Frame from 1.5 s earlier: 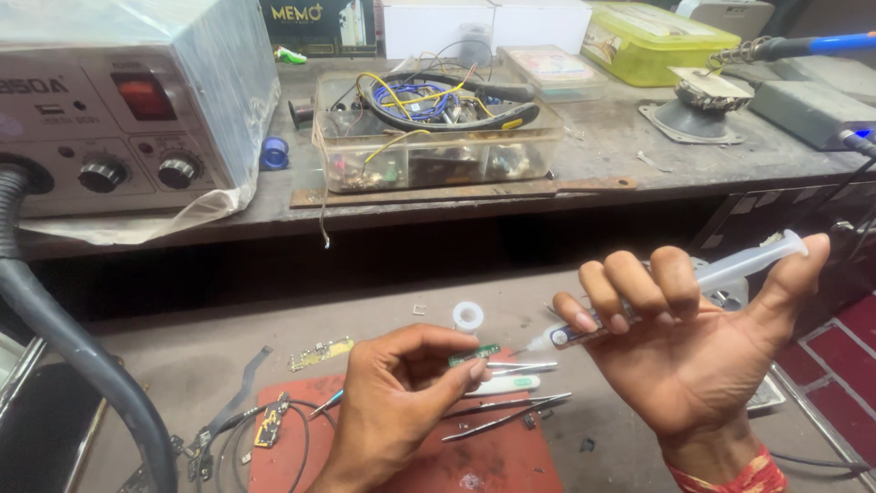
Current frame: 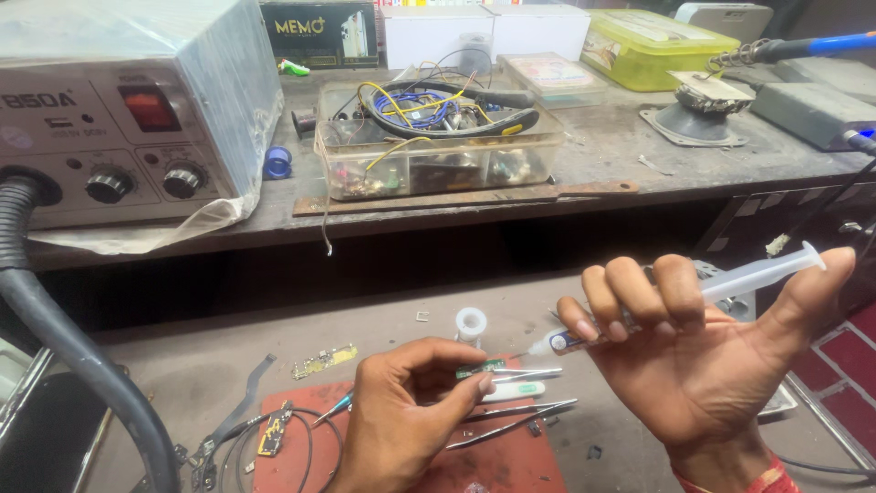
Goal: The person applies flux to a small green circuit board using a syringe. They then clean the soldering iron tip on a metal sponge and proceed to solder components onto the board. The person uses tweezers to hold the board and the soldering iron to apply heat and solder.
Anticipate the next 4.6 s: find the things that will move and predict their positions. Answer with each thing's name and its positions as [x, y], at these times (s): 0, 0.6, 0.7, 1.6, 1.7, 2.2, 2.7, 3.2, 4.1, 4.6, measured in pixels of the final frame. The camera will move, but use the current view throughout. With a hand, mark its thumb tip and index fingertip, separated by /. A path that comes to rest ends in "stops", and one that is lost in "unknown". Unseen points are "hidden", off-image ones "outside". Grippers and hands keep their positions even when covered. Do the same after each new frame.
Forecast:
flux paste syringe: [680, 301] [668, 308] [667, 308] [660, 315] [661, 315] [661, 314] [665, 314] [663, 316] stops
right hand: [854, 273]/[701, 332] [841, 275]/[689, 336] [842, 275]/[690, 336] [835, 290]/[683, 342] [836, 290]/[685, 342] [840, 291]/[688, 343] [843, 291]/[690, 342] [843, 294]/[687, 342] stops

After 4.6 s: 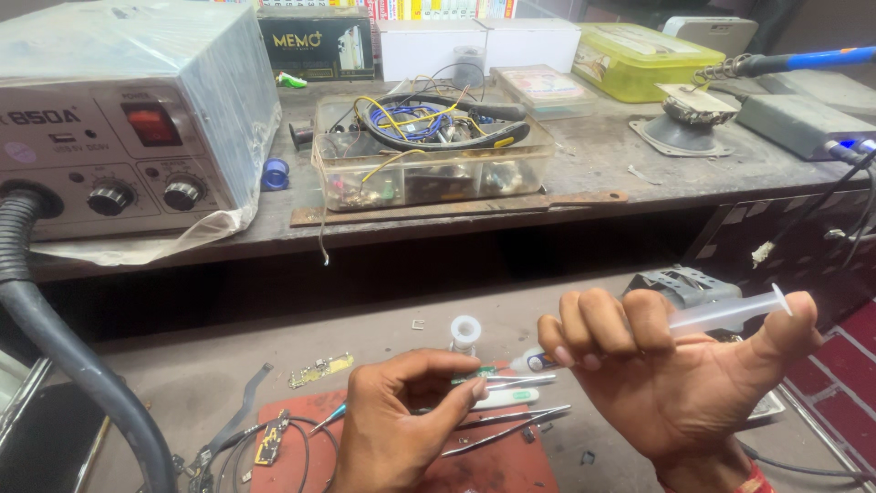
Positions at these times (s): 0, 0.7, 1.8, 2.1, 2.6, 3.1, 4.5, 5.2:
right hand: [822, 305]/[673, 353] [824, 303]/[676, 351] [835, 315]/[678, 356] [831, 319]/[676, 359] [837, 320]/[678, 357] [839, 328]/[676, 361] [836, 328]/[676, 366] [845, 327]/[681, 361]

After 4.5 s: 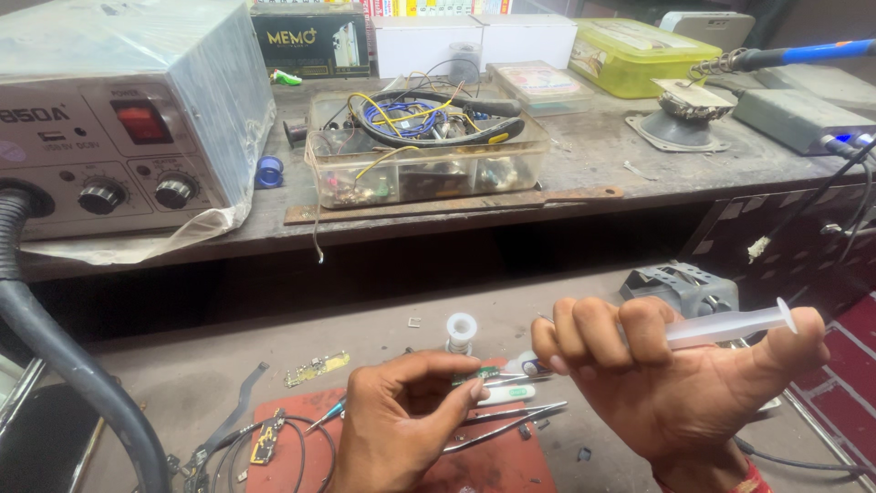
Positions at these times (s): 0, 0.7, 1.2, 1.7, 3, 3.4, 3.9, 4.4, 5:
flux paste syringe: [652, 337] [657, 335] [658, 335] [657, 335] [524, 341] [507, 361] [509, 436] [516, 460] [513, 458]
small green circuit board: [475, 375] [471, 371] [472, 371] [470, 371] [451, 347] [451, 348] [451, 356] [455, 357] [461, 364]
left hand: [480, 388]/[488, 358] [477, 385]/[479, 356] [476, 387]/[478, 358] [475, 384]/[477, 355] [451, 361]/[453, 334] [450, 362]/[452, 335] [453, 369]/[458, 341] [452, 371]/[456, 342] [458, 380]/[462, 356]
right hand: [828, 321]/[670, 361] [837, 320]/[675, 356] [840, 321]/[673, 357] [835, 317]/[675, 355] [539, 284]/[522, 315] [542, 316]/[516, 335] [553, 396]/[542, 403] [542, 458]/[547, 441] [542, 452]/[542, 440]

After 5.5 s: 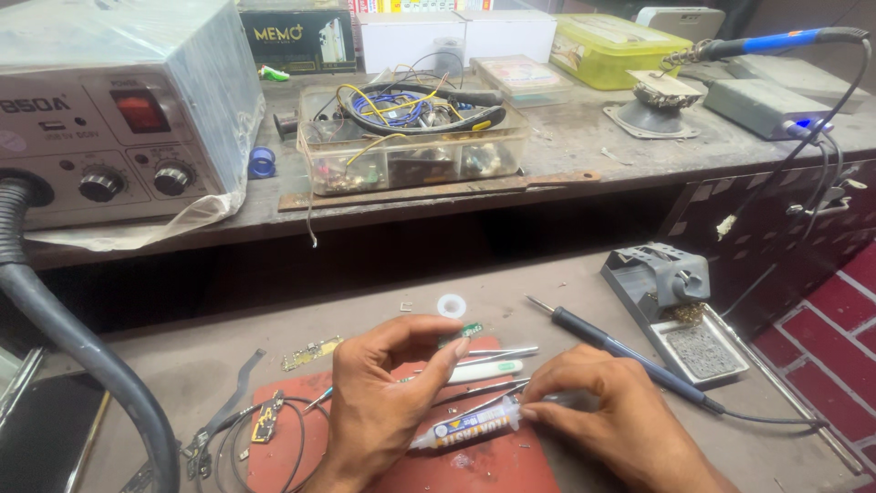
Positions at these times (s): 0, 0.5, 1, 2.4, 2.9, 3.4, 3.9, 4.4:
flux paste syringe: [504, 415] [506, 411] [553, 408] stops
small green circuit board: [461, 333] [465, 330] [468, 334] [474, 332] [469, 334] [472, 333] [499, 383] [506, 424]
slim gray-blue soldering iron: [627, 355] [627, 355] [627, 355] [631, 349] [630, 351] [640, 334] [664, 309] [662, 303]
left hand: [459, 347]/[459, 325] [464, 347]/[463, 323] [467, 350]/[467, 329] [467, 348]/[467, 325] [463, 350]/[462, 323] [466, 350]/[465, 327] [492, 392]/[497, 370] [522, 439]/[528, 421]
right hand: [529, 417]/[527, 395] [527, 394]/[528, 376] [546, 347]/[551, 350] [610, 346]/[624, 333] [626, 367]/[642, 344] [638, 344]/[649, 328] [666, 314]/[668, 297] [664, 308]/[663, 290]

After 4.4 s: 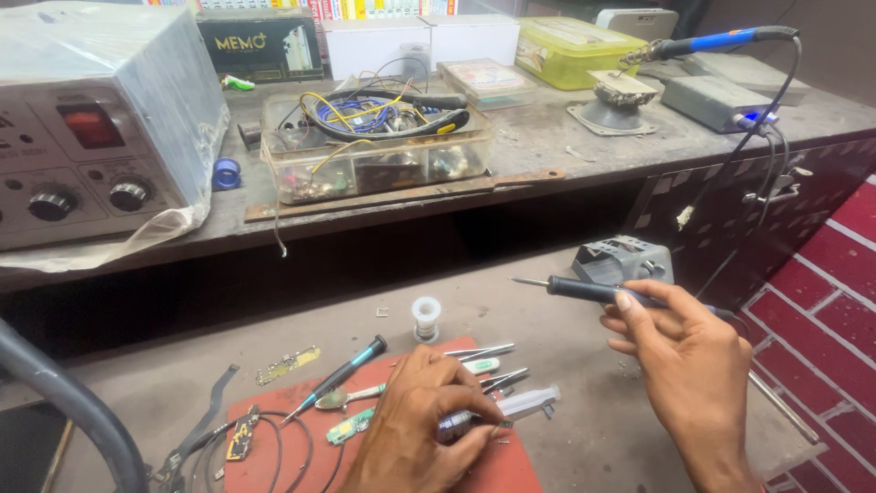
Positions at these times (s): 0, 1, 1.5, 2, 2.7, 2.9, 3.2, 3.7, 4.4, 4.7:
small green circuit board: [479, 423] [487, 419] [491, 417] [515, 427] [512, 433] stops
slim gray-blue soldering iron: [623, 296] [624, 301] [625, 299] [634, 303] [744, 306] [744, 308] [733, 311] [773, 321] [826, 312] [859, 314]
left hand: [497, 437]/[501, 419] [487, 426]/[490, 406] [487, 430]/[486, 414] [512, 440]/[499, 425] [508, 444]/[512, 426] [515, 455]/[513, 424] [544, 407]/[525, 398] [603, 296]/[608, 259] [606, 261]/[631, 242] [603, 266]/[630, 243]
right hand: [626, 300]/[625, 283] [624, 301]/[625, 285] [625, 302]/[625, 287] [642, 296]/[637, 278] [723, 301]/[748, 319] [727, 304]/[741, 331] [722, 309]/[739, 334] [759, 319]/[770, 314] [780, 294]/[817, 298] [809, 289]/[852, 303]

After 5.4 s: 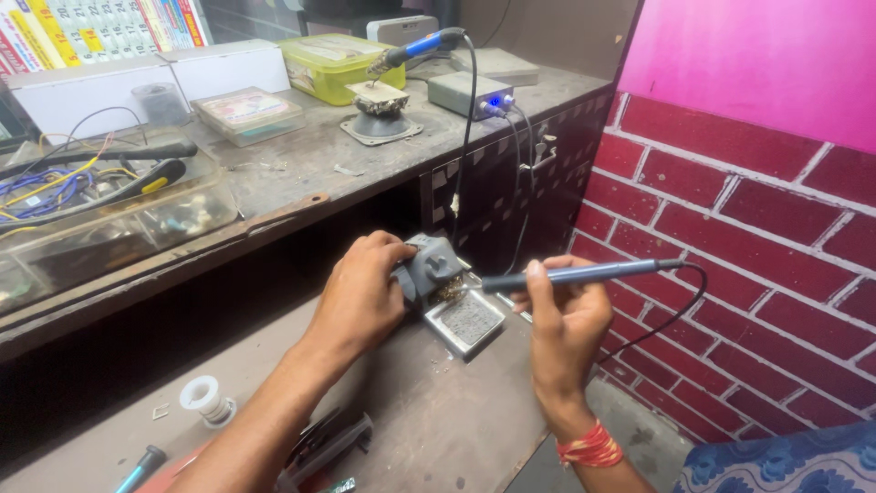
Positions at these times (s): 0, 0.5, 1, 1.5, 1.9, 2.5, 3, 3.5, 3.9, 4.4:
slim gray-blue soldering iron: [569, 275] [572, 282] [567, 280] [526, 286] [534, 286] [529, 290] [532, 295] [531, 296] [529, 296] [525, 302]
left hand: [385, 281]/[411, 252] [386, 294]/[413, 254] [392, 277]/[410, 253] [433, 295]/[407, 264] [427, 285]/[409, 254] stops
right hand: [535, 266]/[542, 263] [548, 268]/[557, 269] [532, 269]/[554, 270] [492, 281]/[499, 282] [501, 278]/[502, 288] [496, 283]/[490, 288] [501, 281]/[493, 284] [499, 285]/[491, 288] [498, 286]/[491, 292] [490, 291]/[488, 304]

